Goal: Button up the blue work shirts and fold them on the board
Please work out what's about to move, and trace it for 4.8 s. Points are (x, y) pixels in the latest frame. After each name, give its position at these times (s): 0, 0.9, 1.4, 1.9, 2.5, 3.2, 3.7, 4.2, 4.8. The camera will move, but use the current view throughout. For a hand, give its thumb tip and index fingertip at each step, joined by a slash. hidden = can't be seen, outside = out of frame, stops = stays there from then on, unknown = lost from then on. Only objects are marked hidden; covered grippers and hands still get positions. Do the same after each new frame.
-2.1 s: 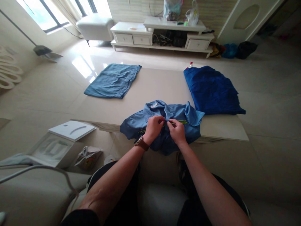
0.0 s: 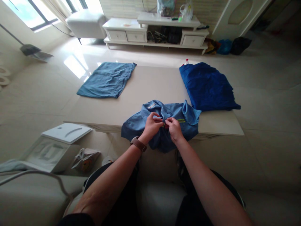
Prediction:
light blue work shirt with yellow stripe: (162, 127) (159, 125) (159, 128) (164, 139) (159, 154) (150, 105) (149, 106) (149, 106) (147, 106)
left hand: (164, 124)/(159, 118) (145, 119)/(144, 114) (138, 121)/(134, 119) (128, 133)/(128, 135) (102, 110)/(96, 120) (142, 125)/(142, 116) (160, 130)/(159, 124) (161, 125)/(161, 121) (164, 127)/(165, 124)
right hand: (165, 119)/(166, 121) (163, 122)/(165, 123) (174, 113)/(173, 108) (206, 133)/(202, 132) (234, 110)/(232, 113) (176, 121)/(174, 115) (194, 94)/(196, 95) (190, 85)/(192, 86) (166, 101)/(164, 96)

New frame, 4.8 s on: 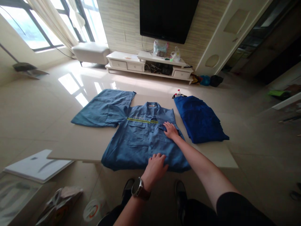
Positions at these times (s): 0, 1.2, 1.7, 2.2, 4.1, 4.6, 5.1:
light blue work shirt with yellow stripe: (147, 137) (153, 135) (152, 139) (152, 140) (152, 146) (151, 141) (152, 142)
right hand: (164, 131)/(163, 125) (110, 118)/(108, 118) (142, 128)/(142, 126) (142, 131)/(145, 135) (217, 144)/(214, 143) unknown

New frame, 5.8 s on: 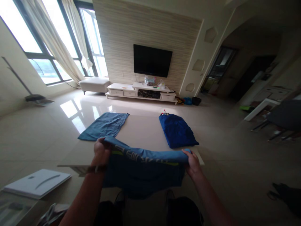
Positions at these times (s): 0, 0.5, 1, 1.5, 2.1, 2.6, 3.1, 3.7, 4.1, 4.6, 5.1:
light blue work shirt with yellow stripe: (145, 168) (178, 116) (178, 131) stops
light blue work shirt with yellow stripe: (104, 126) (104, 126) (104, 126) (105, 127) (110, 148) (137, 183) (167, 218) (138, 150) (138, 96) (136, 144) (138, 144)
left hand: (107, 137)/(105, 137) (145, 95)/(147, 95) (125, 143)/(123, 141) (117, 144)/(117, 142) (123, 167)/(122, 168) (143, 177)/(148, 165) (138, 209)/(141, 202) (98, 109)/(100, 110) (90, 100)/(91, 96) (117, 170)/(121, 163) (135, 162)/(135, 154)
right hand: (182, 149)/(186, 149) (198, 128)/(205, 130) (171, 148)/(173, 151) (180, 170)/(182, 171) (149, 181)/(150, 183) (151, 178)/(145, 176) (196, 188)/(190, 191) (169, 105)/(166, 103) (175, 100)/(172, 95) (162, 164)/(159, 160) (151, 172)/(145, 161)

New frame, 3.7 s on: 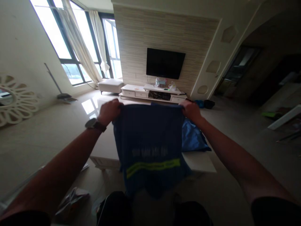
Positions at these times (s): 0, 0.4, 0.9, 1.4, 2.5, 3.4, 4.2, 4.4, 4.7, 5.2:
light blue work shirt with yellow stripe: (150, 149) (153, 99) (147, 143) (149, 142) (149, 141) (149, 140) stops
left hand: (120, 109)/(120, 110) (114, 101)/(115, 98) (129, 167)/(133, 160) (145, 161)/(145, 153) (158, 164)/(157, 171) (158, 159)/(158, 164) (156, 156)/(154, 157) (156, 157)/(155, 158) (156, 158)/(156, 159) (158, 162)/(157, 164)
right hand: (183, 109)/(180, 106) (190, 104)/(187, 98) (172, 166)/(169, 162) (160, 173)/(154, 161) (156, 168)/(155, 167) (160, 155)/(157, 155) (158, 155)/(157, 157) (158, 154)/(158, 157) (157, 154)/(157, 157) (161, 155)/(162, 157)

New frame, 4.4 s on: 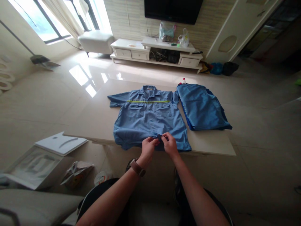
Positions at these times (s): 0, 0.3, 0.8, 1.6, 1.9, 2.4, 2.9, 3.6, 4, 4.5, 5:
left hand: (159, 139)/(158, 140) (159, 140)/(158, 142) (161, 146)/(160, 149) (157, 143)/(154, 143) (152, 141)/(152, 140) (153, 140)/(155, 139) (155, 141)/(156, 144) (153, 140)/(155, 140) (154, 142)/(155, 146) (154, 140)/(155, 140) (154, 140)/(154, 143)
right hand: (162, 136)/(162, 139) (160, 136)/(161, 138) (166, 136)/(167, 138) (167, 137)/(169, 139) (171, 135)/(172, 137) (159, 141)/(157, 140) (161, 138)/(159, 139) stops

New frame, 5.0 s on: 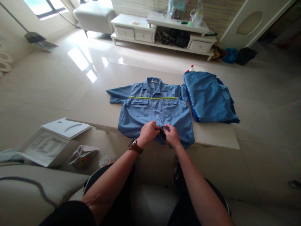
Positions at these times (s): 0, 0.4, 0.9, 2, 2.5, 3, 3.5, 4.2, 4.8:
left hand: (158, 129)/(157, 132) (157, 131)/(157, 134) (159, 132)/(159, 136) (158, 129)/(160, 129) (158, 129)/(160, 130) (158, 129)/(161, 130) (154, 137)/(152, 135) (159, 128)/(159, 128) (159, 129)/(162, 127)
right hand: (163, 127)/(162, 130) (162, 127)/(164, 131) (164, 127)/(166, 132) (163, 128)/(163, 130) (161, 127)/(163, 130) (166, 125)/(168, 130) (164, 134)/(172, 138) (167, 128)/(170, 125) (164, 129)/(163, 131)

